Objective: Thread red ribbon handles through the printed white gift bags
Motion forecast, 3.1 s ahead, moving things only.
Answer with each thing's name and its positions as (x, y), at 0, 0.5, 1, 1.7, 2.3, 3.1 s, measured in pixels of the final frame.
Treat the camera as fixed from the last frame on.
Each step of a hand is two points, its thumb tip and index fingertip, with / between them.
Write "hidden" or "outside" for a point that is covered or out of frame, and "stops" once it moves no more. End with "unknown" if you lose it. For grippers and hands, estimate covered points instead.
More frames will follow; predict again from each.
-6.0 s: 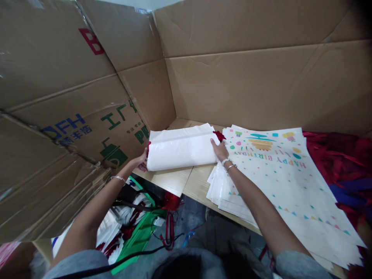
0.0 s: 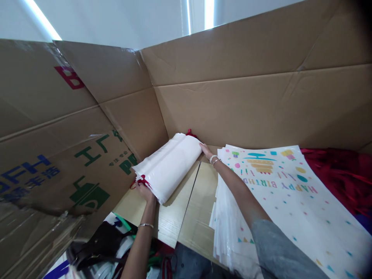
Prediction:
folded bundle of white bags with red handles: hidden (182, 164) (183, 163) (188, 158) (186, 151) (184, 152)

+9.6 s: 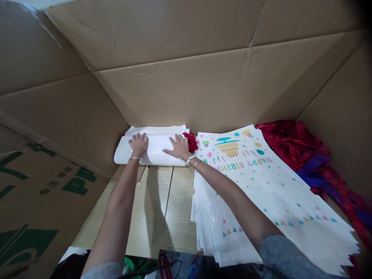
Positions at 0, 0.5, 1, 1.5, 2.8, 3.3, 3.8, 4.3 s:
folded bundle of white bags with red handles: (153, 147) (153, 148) (154, 148) (154, 149) (153, 157) stops
left hand: (145, 138)/(146, 135) (149, 134)/(150, 135) (150, 134)/(150, 135) (148, 133)/(149, 133) (148, 238)/(149, 233) (158, 239)/(159, 232) (157, 236)/(159, 228) (162, 232)/(161, 224)
right hand: (163, 151)/(170, 138) (164, 145)/(171, 137) (167, 135)/(174, 135) (171, 132)/(172, 129) (275, 233)/(264, 220) (280, 240)/(269, 224) (278, 236)/(271, 223) (275, 244)/(269, 227)

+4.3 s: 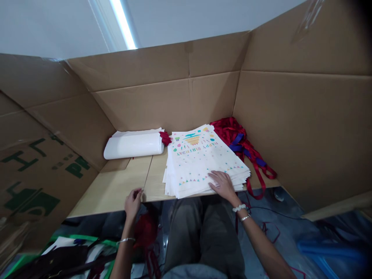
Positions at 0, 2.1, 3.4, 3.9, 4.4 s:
stack of Happy Birthday printed bags: (201, 163) hidden (190, 157) stops
single red ribbon: hidden hidden (234, 170) (229, 161) (197, 161)
right hand: (210, 183)/(208, 175) (245, 156)/(243, 157) (224, 147)/(224, 151) (208, 148)/(209, 154) (167, 164)/(171, 167)

